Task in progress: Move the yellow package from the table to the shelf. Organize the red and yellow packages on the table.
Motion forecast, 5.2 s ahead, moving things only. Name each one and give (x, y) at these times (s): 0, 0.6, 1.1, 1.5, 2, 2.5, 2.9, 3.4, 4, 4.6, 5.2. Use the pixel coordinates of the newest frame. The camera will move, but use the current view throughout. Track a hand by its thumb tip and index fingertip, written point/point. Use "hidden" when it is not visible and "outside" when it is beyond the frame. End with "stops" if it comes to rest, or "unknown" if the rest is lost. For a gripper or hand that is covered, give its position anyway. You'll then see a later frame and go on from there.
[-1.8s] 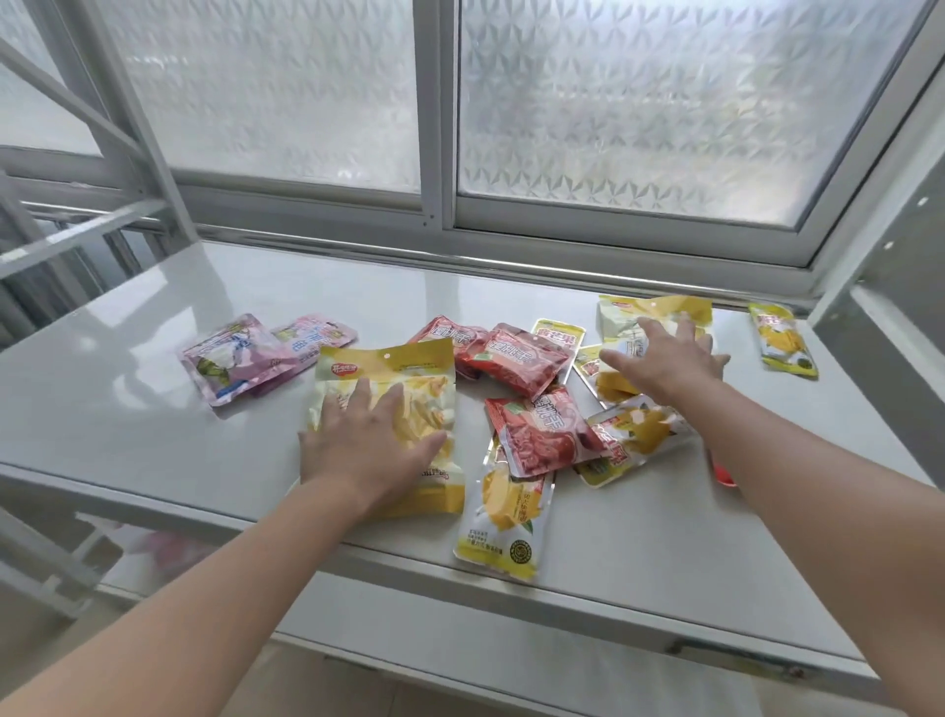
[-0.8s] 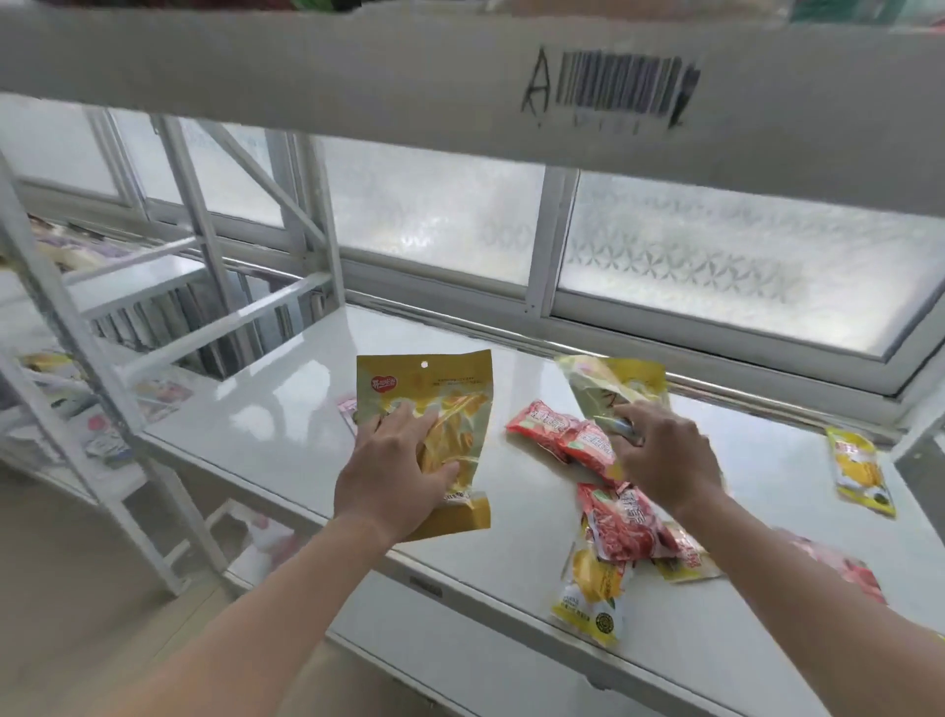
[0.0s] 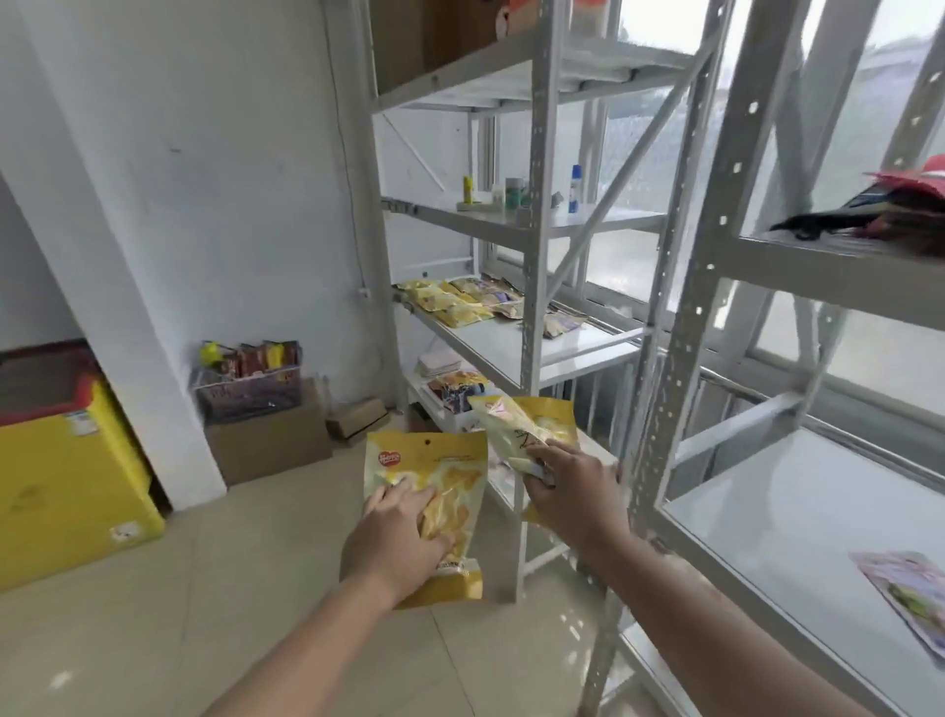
large yellow snack bag: (428, 514) (305, 360) (326, 320) (419, 300) (466, 298) (462, 298) hidden hidden hidden hidden hidden
large yellow snack bag: (532, 441) (370, 322) (379, 303) (457, 303) (486, 315) (480, 305) hidden hidden hidden hidden hidden
left hand: (456, 525)/(436, 473) (325, 368)/(318, 346) (340, 330)/(341, 318) (430, 316)/(437, 307) (475, 317)/(486, 309) (465, 320)/(491, 318) (436, 360)/(465, 371) (482, 464)/(524, 478) outside outside outside
right hand: (528, 471)/(522, 447) (361, 344)/(362, 333) (380, 318)/(383, 312) (457, 319)/(465, 316) (478, 325)/(499, 326) (465, 335)/(483, 345) (397, 394)/(403, 418) (401, 541)/(411, 598) outside unknown

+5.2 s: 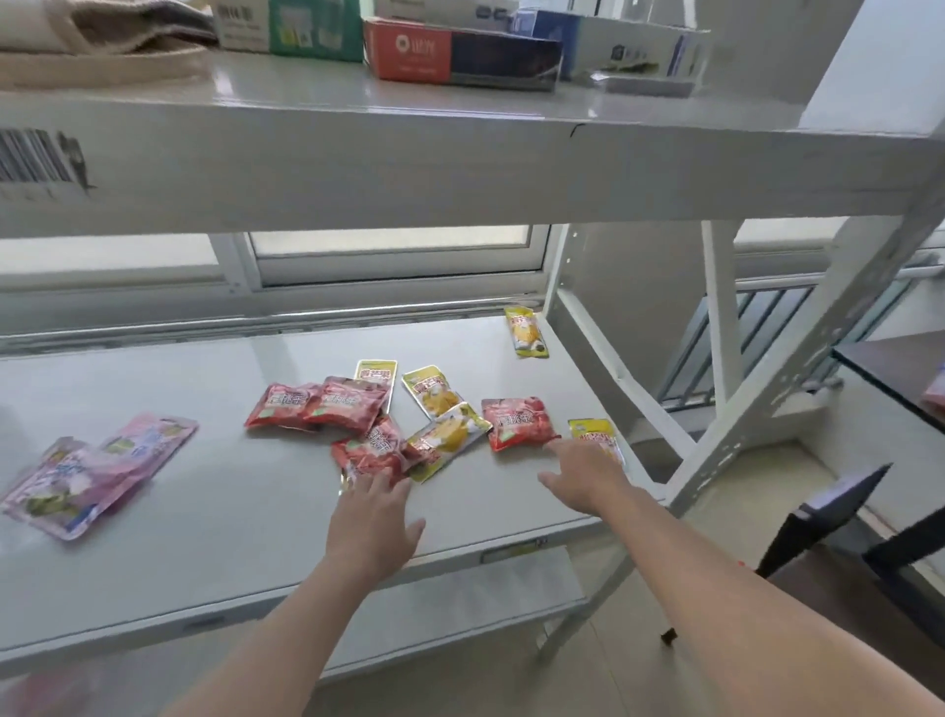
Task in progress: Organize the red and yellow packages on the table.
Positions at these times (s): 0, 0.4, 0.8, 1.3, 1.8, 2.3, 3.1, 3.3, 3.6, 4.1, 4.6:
yellow mango packet: (356, 525) (356, 525) (366, 508) (350, 542) (380, 515) (493, 497) stops
yellow mango packet: (595, 442) (595, 442) (595, 442) (595, 442) (596, 441) (548, 483) (545, 496) stops
yellow mango packet: (446, 439) (446, 439) (446, 439) (446, 439) (446, 439) (446, 439) (479, 413) (470, 407) (490, 394) (515, 399) (519, 410)
red dried cherry packet: (518, 421) (506, 416) (442, 354) (260, 480) (278, 479) stops
left hand: (427, 515)/(409, 473) (453, 478)/(426, 437) (385, 529)/(343, 504) (291, 551)/(251, 514) (413, 563)/(375, 514) (517, 545)/(501, 500) (502, 558)/(509, 499) (503, 554)/(510, 493) (501, 548)/(502, 485) (507, 541)/(501, 477) (501, 540)/(504, 484)
right hand: (541, 472)/(546, 443) (517, 441)/(502, 415) (443, 373)/(440, 359) (264, 494)/(255, 469) (548, 463)/(567, 438) (551, 521)/(550, 474) (502, 448)/(498, 420) (461, 415)/(494, 388) (519, 396)/(492, 375) (504, 435)/(498, 411) (521, 458)/(517, 419)

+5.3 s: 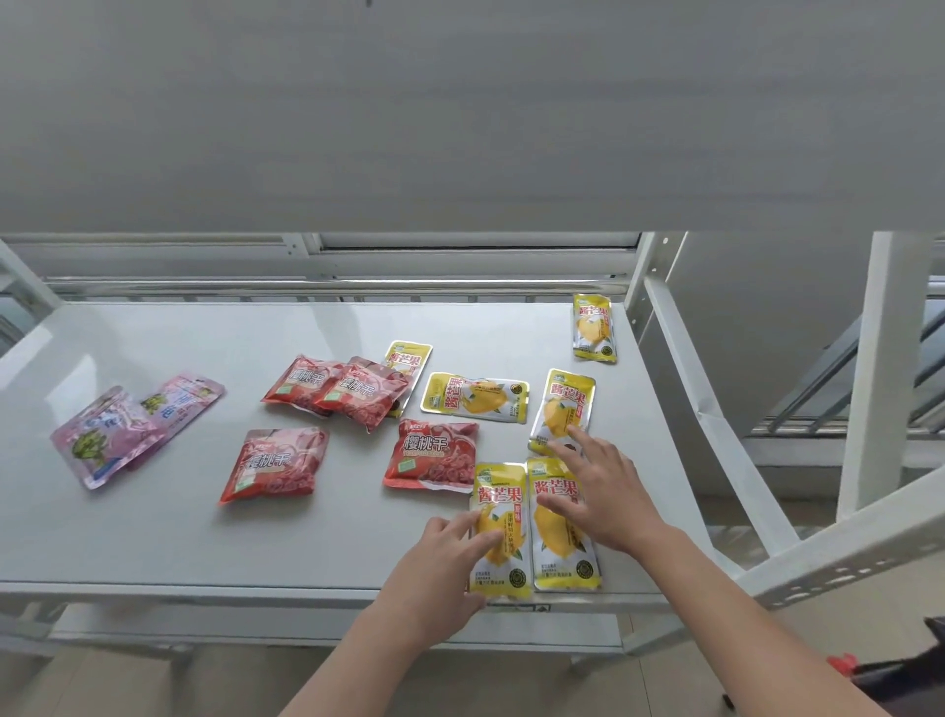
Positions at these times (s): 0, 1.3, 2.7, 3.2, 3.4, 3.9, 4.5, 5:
yellow mango packet: (563, 412) (566, 401) (544, 424) stops
yellow mango packet: (475, 398) (479, 412) (486, 409) stops
yellow mango packet: (405, 368) (405, 368) (444, 337) (461, 338) (470, 338) (467, 341) (489, 341) (485, 338)
yellow mango packet: (594, 327) (594, 327) (542, 336) (535, 339) stops
left hand: (494, 590)/(508, 524) (508, 587)/(504, 512) (448, 353)/(435, 352) (454, 343)/(451, 344) (457, 340)/(462, 331) (434, 353)/(433, 331) (504, 371)/(492, 350) (503, 447)/(498, 405)
right hand: (538, 495)/(549, 437) (500, 439)/(502, 411) (537, 368)/(535, 353) (545, 368)/(534, 355) (550, 363)/(542, 354) (548, 363)/(540, 352) (543, 367)/(535, 357) (539, 439)/(532, 404)

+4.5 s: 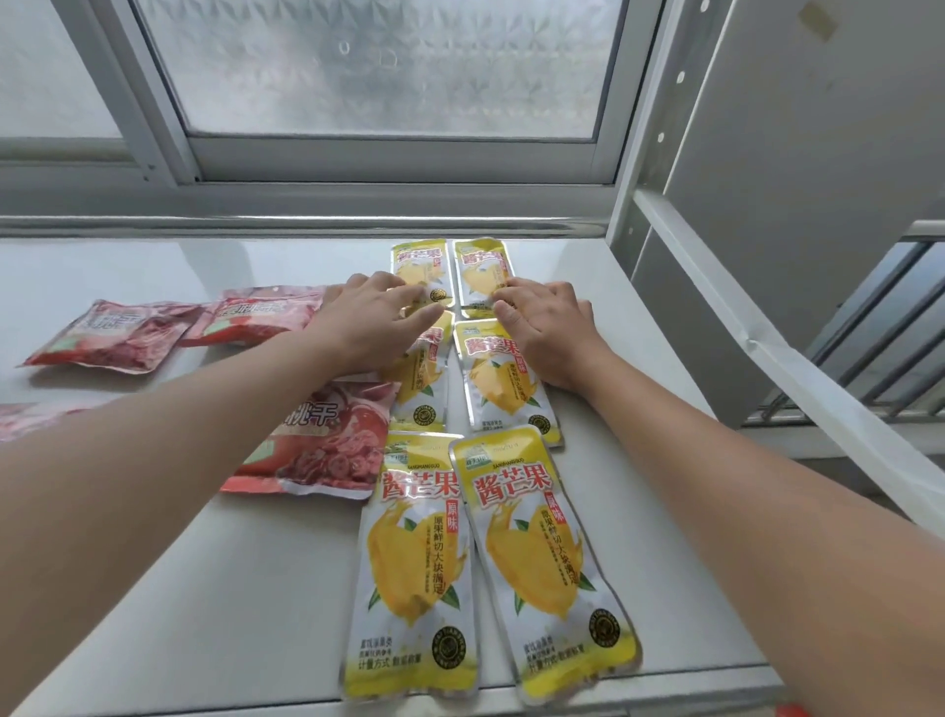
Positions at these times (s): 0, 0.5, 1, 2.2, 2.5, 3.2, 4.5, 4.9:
yellow mango packet: (502, 381) (501, 374) (495, 356) stops
yellow mango packet: (422, 377) (416, 366) (425, 355) stops
red dried cherry packet: (37, 420) (37, 420) (37, 420) (10, 467) outside (2, 482) outside outside
red dried cherry packet: (317, 441) (317, 441) (317, 441) (171, 456) (184, 458) (189, 461) (227, 455) (271, 453)
red dried cherry packet: (118, 336) (118, 336) (118, 336) (118, 336) (118, 336) (108, 333) (65, 364) (65, 364)
red dried cherry packet: (263, 315) (263, 315) (263, 315) (263, 315) (263, 315) (224, 319) (172, 361) (172, 361)
left hand: (440, 304)/(426, 284) (432, 404)/(428, 346) (446, 509)/(437, 409) outside outside (19, 393)/(88, 346) outside outside
right hand: (501, 296)/(490, 290) (496, 395)/(484, 346) (534, 450)/(519, 384) outside/(43, 471) outside/(61, 488) (130, 358)/(193, 325) (10, 497)/(125, 429) outside

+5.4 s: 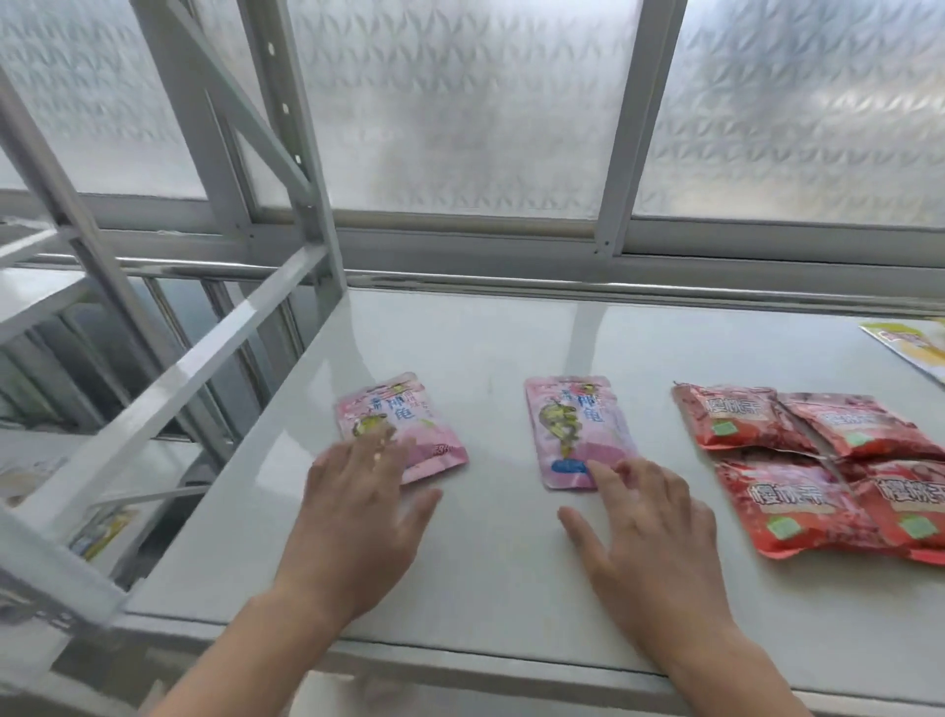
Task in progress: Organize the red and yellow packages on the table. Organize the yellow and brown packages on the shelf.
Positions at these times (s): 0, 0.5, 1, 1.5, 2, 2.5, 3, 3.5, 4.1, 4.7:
pink candy pouch: (399, 430) (436, 431) (439, 433) (438, 434) hidden hidden hidden hidden hidden hidden
left hand: (430, 491)/(409, 454) (469, 542)/(443, 499) (464, 532)/(433, 476) outside unknown
right hand: (570, 514)/(589, 476) (534, 529)/(545, 486) (532, 532)/(541, 484) unknown

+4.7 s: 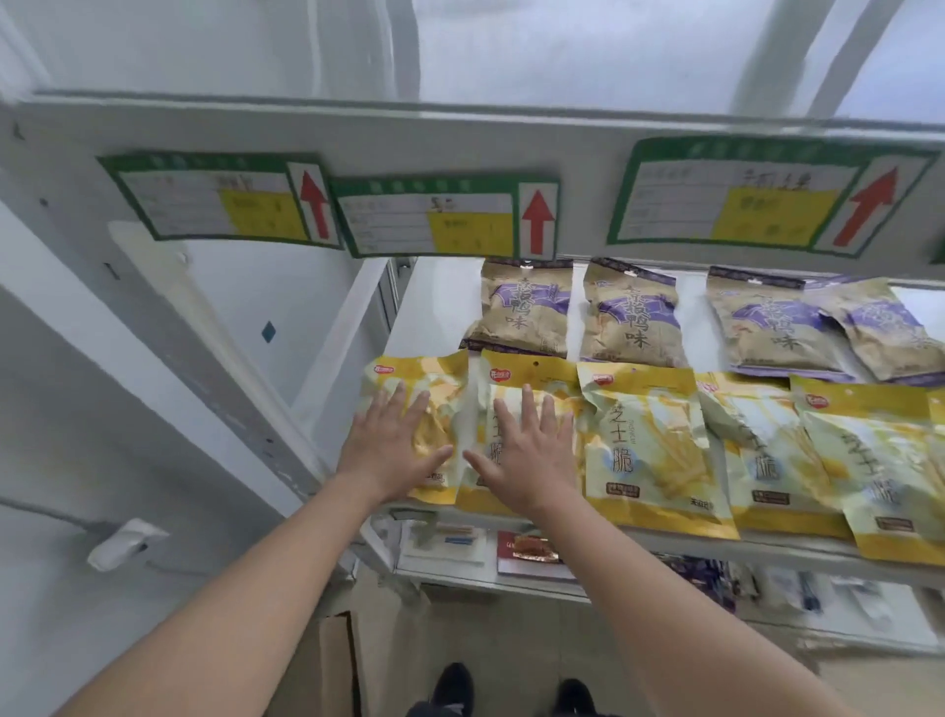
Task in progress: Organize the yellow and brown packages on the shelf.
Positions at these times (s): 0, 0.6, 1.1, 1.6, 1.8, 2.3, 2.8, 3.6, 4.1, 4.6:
brown and purple snack bag: (523, 306) (523, 306) (474, 302) (448, 303) (457, 302) (459, 299) (452, 304) stops
brown and purple snack bag: (633, 313) (633, 313) (633, 313) (624, 308) (608, 309) (558, 310) (586, 311) (599, 310) stops
brown and purple snack bag: (775, 322) (775, 322) (775, 322) (775, 322) (775, 322) (775, 322) (769, 322) (676, 314) (637, 307) (644, 309)
brown and purple snack bag: (886, 328) (886, 328) (886, 328) (886, 328) (886, 328) (886, 328) (886, 328) (869, 324) (755, 306) (735, 311)
left hand: (453, 446)/(423, 389) (454, 444)/(429, 387) (448, 437)/(430, 383) (448, 377)/(425, 333) (468, 333)/(451, 301) (467, 327)/(450, 295) (598, 349)/(570, 304) (679, 362)/(644, 321) (702, 362)/(659, 333) (705, 372)/(665, 334)
right hand: (468, 449)/(502, 398) (473, 415)/(498, 378) (457, 323)/(472, 301) (612, 311)/(624, 305) (596, 322)/(609, 305) (590, 317)/(609, 295) (764, 357)/(760, 337) (877, 327)/(884, 344) (753, 336)/(741, 341) (744, 354)/(730, 348)

